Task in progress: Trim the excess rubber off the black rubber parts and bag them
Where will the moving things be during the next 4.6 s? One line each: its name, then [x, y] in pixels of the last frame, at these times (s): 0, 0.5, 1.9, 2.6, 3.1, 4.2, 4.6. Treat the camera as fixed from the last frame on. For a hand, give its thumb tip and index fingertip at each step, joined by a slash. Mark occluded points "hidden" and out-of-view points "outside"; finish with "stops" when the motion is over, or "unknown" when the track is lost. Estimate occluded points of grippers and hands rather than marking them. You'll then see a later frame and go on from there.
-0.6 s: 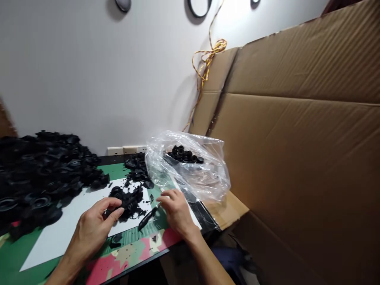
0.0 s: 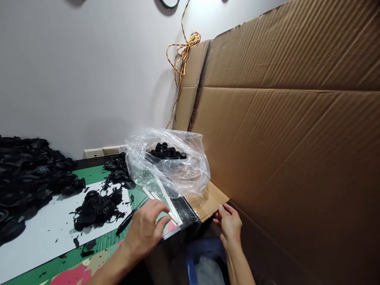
black trimming tool: [127, 221] [127, 221] [125, 236] [91, 194] [96, 197] [81, 219] [121, 180]
round black rubber part: hidden hidden hidden [72, 208] [79, 204] [79, 213] [77, 221]
left hand: [166, 212]/[168, 213] [183, 206]/[188, 192] [82, 209]/[88, 202] [66, 214]/[72, 204] unknown
right hand: [220, 205]/[223, 205] [193, 180]/[190, 173] [134, 227]/[125, 230] [78, 199]/[89, 204] [91, 200]/[99, 205] [93, 214]/[92, 214] [117, 185]/[119, 184]

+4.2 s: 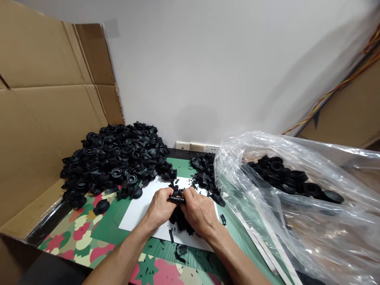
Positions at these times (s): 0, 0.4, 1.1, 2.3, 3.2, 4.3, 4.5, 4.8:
black trimming tool: [178, 199] [215, 177] [218, 197] [231, 211] [192, 185] [193, 191] [199, 189] [198, 188]
left hand: [173, 201]/[170, 203] [177, 207]/[172, 207] [180, 198]/[177, 194] [171, 195]/[169, 191] [178, 195]/[175, 184] [178, 192]/[175, 183] [186, 201]/[177, 186] [182, 195]/[178, 184]
right hand: [187, 201]/[186, 200] [209, 180]/[211, 180] [223, 206]/[223, 205] [236, 219]/[233, 213] [185, 188]/[181, 183] [188, 188]/[187, 190] stops

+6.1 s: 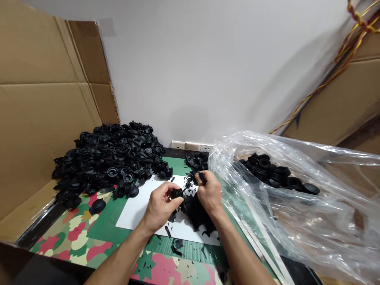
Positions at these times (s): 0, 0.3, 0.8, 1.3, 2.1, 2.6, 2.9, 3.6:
black trimming tool: [202, 178] [204, 185] [177, 203] [206, 182] [182, 199] [179, 205] [178, 208] hidden
round black rubber part: [176, 194] [173, 193] [171, 196] [171, 194] [171, 189] [168, 190] [166, 191] hidden
left hand: [181, 200]/[179, 194] [178, 197]/[175, 189] [173, 197]/[178, 191] [175, 197]/[172, 188] [171, 189]/[171, 183] [172, 187]/[166, 184] [170, 186]/[165, 184] [166, 192]/[168, 186]
right hand: [200, 175]/[198, 177] [189, 181]/[186, 175] [180, 191]/[180, 195] [202, 178]/[201, 178] [185, 193]/[181, 193] [179, 203]/[179, 204] [185, 205]/[180, 204] [212, 209]/[209, 204]

